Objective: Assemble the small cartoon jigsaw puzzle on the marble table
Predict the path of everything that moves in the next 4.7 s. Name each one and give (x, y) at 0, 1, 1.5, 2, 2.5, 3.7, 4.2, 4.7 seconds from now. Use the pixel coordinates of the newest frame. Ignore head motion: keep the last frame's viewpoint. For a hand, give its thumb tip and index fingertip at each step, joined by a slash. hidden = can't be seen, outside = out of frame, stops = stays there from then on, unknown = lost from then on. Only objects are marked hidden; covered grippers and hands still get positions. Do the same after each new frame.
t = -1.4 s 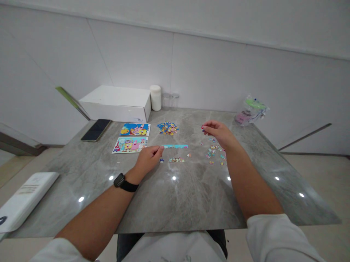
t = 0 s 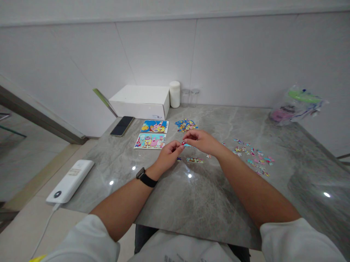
red and blue puzzle piece: (183, 143) (179, 154) (178, 154) (178, 154) stops
left hand: (184, 146)/(181, 151) (179, 161)/(175, 158) (179, 161)/(176, 158) (179, 161)/(176, 158) (179, 161)/(176, 158) (183, 148)/(178, 157) stops
right hand: (184, 141)/(184, 142) (181, 153)/(179, 153) (181, 154)/(179, 154) (181, 154)/(180, 154) (180, 156)/(178, 155) (241, 123)/(238, 124) (238, 142)/(238, 138) (243, 143)/(241, 141)

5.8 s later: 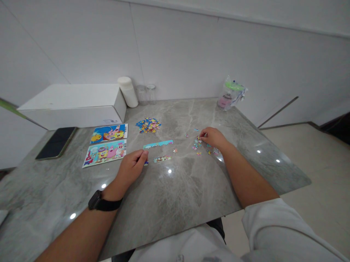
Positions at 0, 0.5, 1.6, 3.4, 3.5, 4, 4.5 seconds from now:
red and white puzzle piece: hidden hidden (188, 133) (178, 139) (174, 137) (140, 143) (145, 152)
left hand: (147, 153)/(146, 163) (148, 153)/(147, 163) (149, 154)/(148, 164) (139, 146)/(140, 148) (141, 147)/(142, 150) (139, 145)/(140, 149) (145, 153)/(144, 157)
right hand: (200, 138)/(201, 138) (201, 132)/(198, 131) (188, 135)/(188, 132) (179, 139)/(178, 137) (175, 138)/(174, 136) (142, 141)/(142, 140) (148, 153)/(144, 153)

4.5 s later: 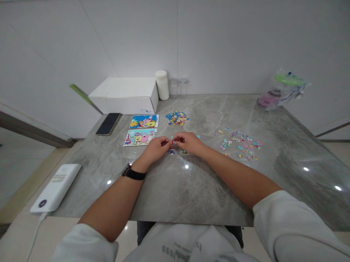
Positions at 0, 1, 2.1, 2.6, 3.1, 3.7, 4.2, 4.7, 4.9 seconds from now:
left hand: (172, 143)/(171, 147) (171, 151)/(169, 148) (171, 151)/(171, 146) (170, 148)/(170, 148) (169, 147)/(169, 147) (171, 153)/(170, 148) (171, 153)/(170, 148) (163, 134)/(162, 145) (164, 136)/(163, 146)
right hand: (175, 143)/(172, 143) (175, 144)/(172, 144) (176, 144)/(174, 145) (176, 144)/(173, 144) (176, 143)/(173, 144) (176, 144)/(173, 144) (176, 144)/(173, 143) (195, 122)/(191, 122) (224, 122)/(219, 121)

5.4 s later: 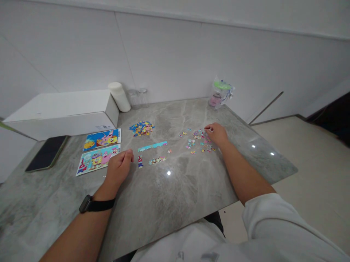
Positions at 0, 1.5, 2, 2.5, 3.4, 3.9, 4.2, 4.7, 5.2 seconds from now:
turquoise and red puzzle piece: hidden (204, 136) (204, 136) (198, 129) (140, 151) (139, 151) (143, 143) (137, 141) (140, 153)
left hand: (131, 151)/(132, 163) (131, 153)/(135, 163) (132, 153)/(137, 163) (132, 152)/(137, 163) (140, 154)/(139, 157) (140, 154)/(140, 160) (130, 150)/(135, 150) (140, 161)/(135, 157) (141, 161)/(136, 159)
right hand: (206, 131)/(204, 130) (204, 136)/(203, 134) (204, 136)/(203, 135) (198, 130)/(197, 129) (141, 150)/(143, 150) (141, 151)/(141, 150) (144, 142)/(146, 141) (139, 140)/(139, 141) (142, 150)/(140, 151)

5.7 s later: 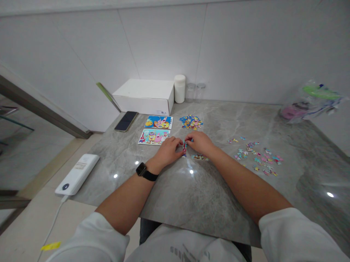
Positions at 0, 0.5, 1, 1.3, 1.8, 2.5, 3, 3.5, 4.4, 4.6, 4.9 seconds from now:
left hand: (184, 152)/(183, 146) (185, 152)/(186, 146) (184, 152)/(185, 146) (184, 152)/(185, 146) (184, 151)/(185, 147) (184, 150)/(185, 147) (184, 151)/(185, 149) (180, 138)/(178, 146) (182, 141)/(181, 148) stops
right hand: (187, 141)/(185, 142) (190, 141)/(185, 140) (188, 142)/(186, 140) (188, 142)/(186, 140) (188, 142)/(186, 140) (188, 142)/(186, 140) (189, 142)/(186, 140) (193, 130)/(191, 131) (268, 138)/(262, 142) (263, 145)/(260, 150) (266, 150)/(261, 147)

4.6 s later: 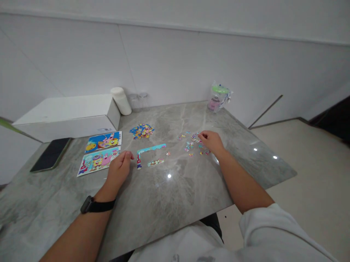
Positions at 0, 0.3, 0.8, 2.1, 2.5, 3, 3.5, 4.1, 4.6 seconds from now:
pink puzzle piece: hidden hidden hidden (207, 140) (208, 140) (217, 138) (213, 142) (211, 142) (180, 136)
left hand: (129, 154)/(132, 160) (131, 153)/(135, 156) (161, 161)/(162, 155) (184, 180)/(189, 175) (184, 181)/(190, 178) (181, 179)/(189, 178) (182, 179)/(189, 179) (183, 180)/(189, 179) (164, 152)/(166, 152)
right hand: (199, 134)/(199, 139) (203, 137)/(200, 136) (205, 139)/(201, 137) (210, 142)/(207, 141) (210, 143)/(207, 141) (219, 139)/(216, 138) (215, 145)/(213, 144) (214, 144)/(211, 142) (181, 138)/(182, 136)

